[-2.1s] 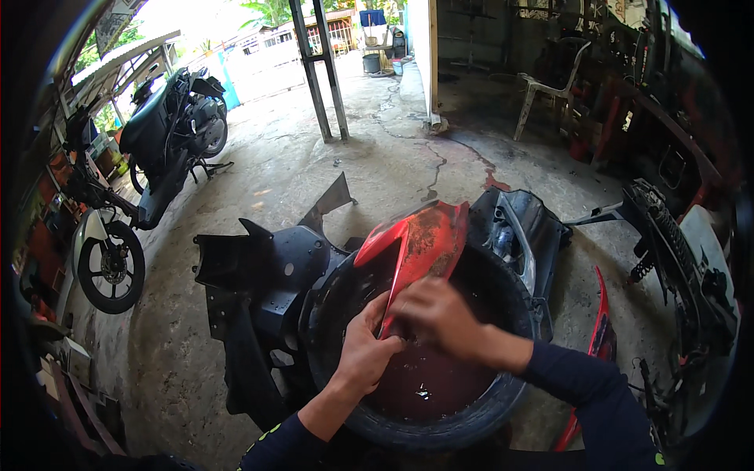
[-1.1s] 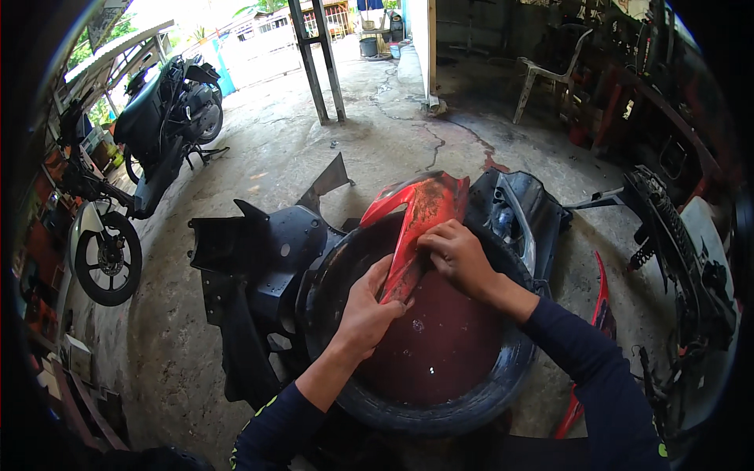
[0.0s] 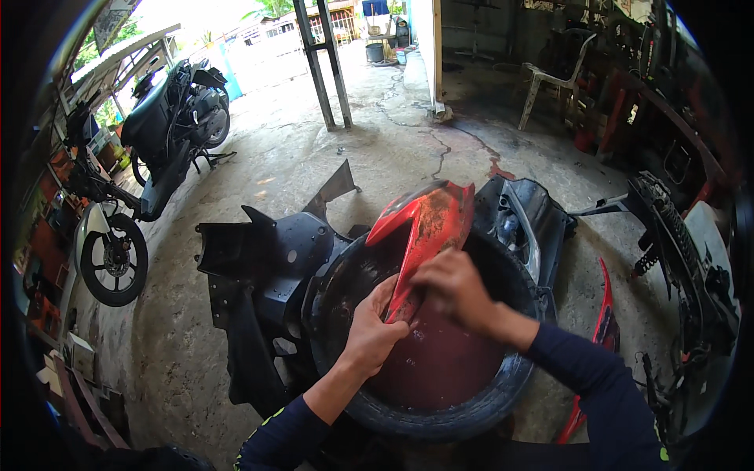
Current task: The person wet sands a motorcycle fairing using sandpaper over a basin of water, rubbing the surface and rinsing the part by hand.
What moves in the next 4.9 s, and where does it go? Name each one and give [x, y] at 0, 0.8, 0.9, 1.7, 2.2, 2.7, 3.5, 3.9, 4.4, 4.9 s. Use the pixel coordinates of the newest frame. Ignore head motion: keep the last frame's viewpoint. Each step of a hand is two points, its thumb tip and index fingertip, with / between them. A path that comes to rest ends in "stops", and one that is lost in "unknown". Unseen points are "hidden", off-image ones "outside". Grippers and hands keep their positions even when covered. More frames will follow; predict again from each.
small dark piece of sandpaper: [418, 291] hidden hidden hidden hidden [424, 283] [407, 277] [400, 274] [445, 291] [421, 323]
left hand: [412, 327]/[411, 273] [412, 326]/[412, 275] [414, 324]/[413, 275] [411, 323]/[410, 274] [410, 321]/[409, 272] [411, 324]/[408, 274] [396, 320]/[385, 272] [399, 328]/[402, 290] [407, 323]/[371, 275] [410, 322]/[371, 271]
right hand: [431, 290]/[424, 278] [419, 307]/[409, 295] [412, 319]/[401, 308] [405, 321]/[393, 309] [417, 304]/[404, 289] [430, 292]/[422, 275] [476, 303]/[473, 297] [413, 271]/[395, 262] [453, 291]/[435, 248] [433, 331]/[410, 282]

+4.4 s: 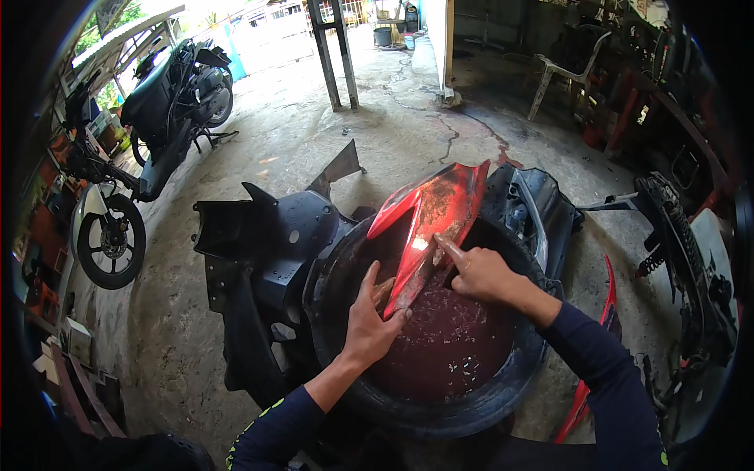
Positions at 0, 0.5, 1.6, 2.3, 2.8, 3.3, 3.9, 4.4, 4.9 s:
small dark piece of sandpaper: [451, 279] [427, 312] [462, 266] [448, 234] [425, 260] [430, 273] [439, 272] [407, 307] [438, 284]
left hand: [412, 312]/[375, 261] [416, 311]/[376, 256] [404, 311]/[377, 262] [409, 315]/[384, 265] [414, 316]/[391, 266] [420, 318]/[403, 270] [422, 340]/[417, 285] [421, 344]/[419, 282] [427, 344]/[423, 281]
right hand: [459, 280]/[442, 235] [439, 321]/[417, 268] [478, 272]/[461, 250] [458, 225]/[447, 241] [447, 277]/[429, 254] [440, 285]/[422, 258] [443, 275]/[434, 255] [426, 327]/[409, 309] [443, 284]/[434, 269]

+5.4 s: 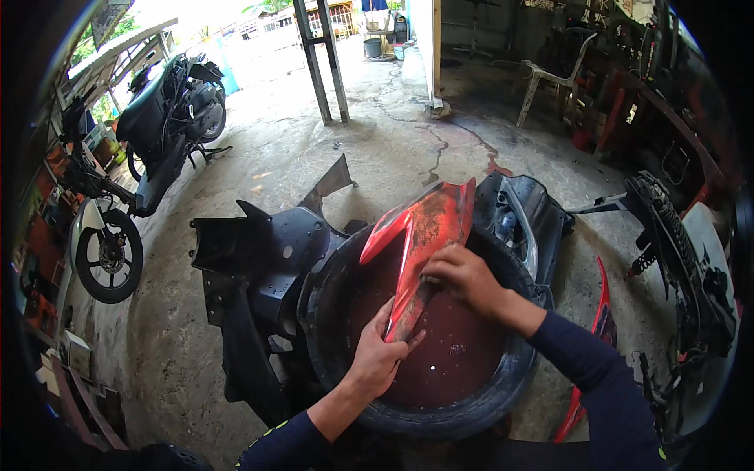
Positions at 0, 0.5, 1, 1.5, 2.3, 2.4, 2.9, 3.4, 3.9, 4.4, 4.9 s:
red V-shaped motorcycle fairing: [423, 239] [435, 232] [435, 229] [427, 233] [431, 231] [433, 228] [433, 228] [432, 228] [432, 227] [424, 234] [425, 232]
small dark piece of sandpaper: [430, 280] [412, 315] [393, 326] [392, 320] [394, 322] [408, 312] [406, 317] [408, 312] [410, 307] [412, 302] [428, 276]
right hand: [437, 282]/[425, 268] [430, 310]/[416, 295] [416, 326]/[402, 313] [410, 327]/[395, 309] [414, 327]/[398, 310] [424, 315]/[408, 296] [418, 315]/[408, 297] [410, 327]/[397, 312] [407, 336]/[392, 322] [421, 303]/[409, 287] [432, 279]/[425, 262]

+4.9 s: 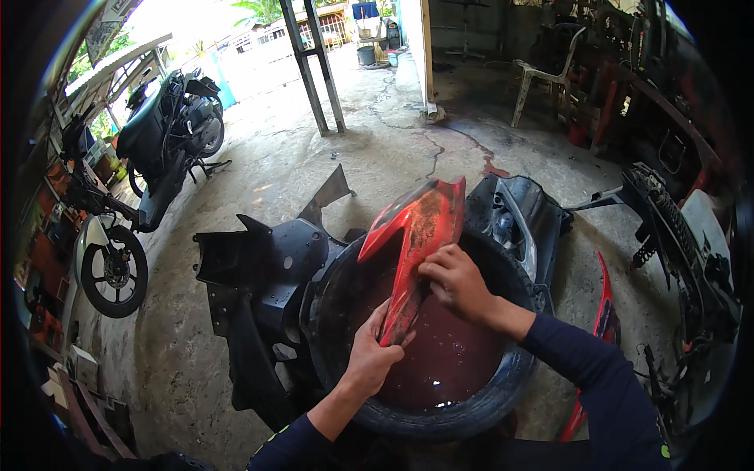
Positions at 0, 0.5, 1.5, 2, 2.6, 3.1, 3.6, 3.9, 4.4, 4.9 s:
small dark piece of sandpaper: [424, 280] [406, 308] [397, 321] [429, 268] [435, 266] [406, 308] [400, 318] [401, 310] [413, 292] [426, 273]
right hand: [428, 283]/[420, 267] [419, 309]/[403, 297] [406, 316]/[395, 305] [435, 267]/[427, 256] [442, 268]/[433, 255] [414, 305]/[407, 295] [407, 314]/[396, 305] [407, 318]/[398, 307] [422, 287]/[414, 278] [432, 271]/[428, 258]

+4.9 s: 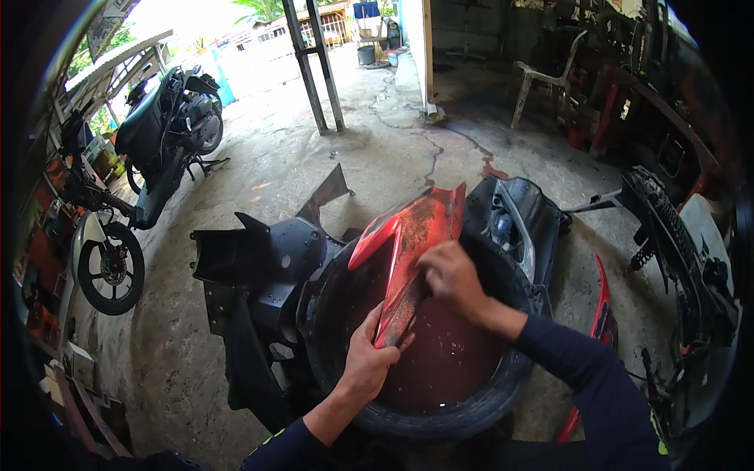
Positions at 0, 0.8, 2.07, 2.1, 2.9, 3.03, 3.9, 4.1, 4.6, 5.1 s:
red V-shaped motorcycle fairing: [412, 244] [416, 228] [413, 225] [413, 225] [413, 228] [412, 228] [415, 235] stops
small dark piece of sandpaper: [422, 274] [406, 303] hidden hidden [403, 287] hidden hidden hidden [407, 301] [420, 278]
left hand: [398, 354]/[396, 295] [401, 338]/[400, 276] [400, 324]/[400, 268] [400, 324]/[399, 269] [399, 328]/[400, 272] [398, 330]/[399, 272] [396, 345]/[398, 287] [401, 341]/[404, 287] [404, 343]/[404, 287] [405, 333]/[405, 279]
right hand: [428, 272]/[423, 259] [419, 305]/[404, 283] [406, 300]/[393, 279] [402, 309]/[386, 290] [417, 286]/[402, 271] [411, 292]/[395, 275] [406, 311]/[387, 300] [401, 313]/[388, 302] [415, 300]/[402, 284] [428, 279]/[414, 262]

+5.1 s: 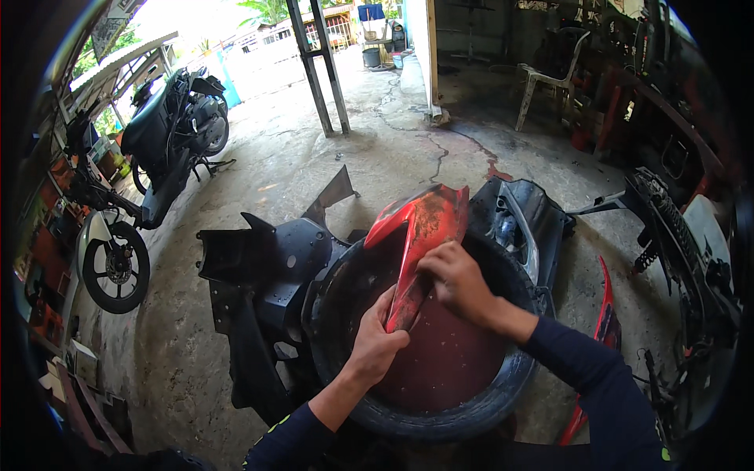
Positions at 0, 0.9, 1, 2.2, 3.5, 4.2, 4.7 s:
small dark piece of sandpaper: [425, 278] [410, 296] [411, 294] [425, 268] [431, 290] [408, 323] [424, 310]
left hand: [410, 332]/[411, 278] [396, 344]/[399, 289] [398, 348]/[400, 294] [398, 330]/[392, 276] [395, 328]/[390, 302] stops
right hand: [434, 279]/[420, 262] [419, 289]/[406, 279] [408, 320]/[392, 308] [424, 260]/[415, 259] [438, 290]/[420, 245] [417, 324]/[396, 286] [428, 310]/[397, 279]

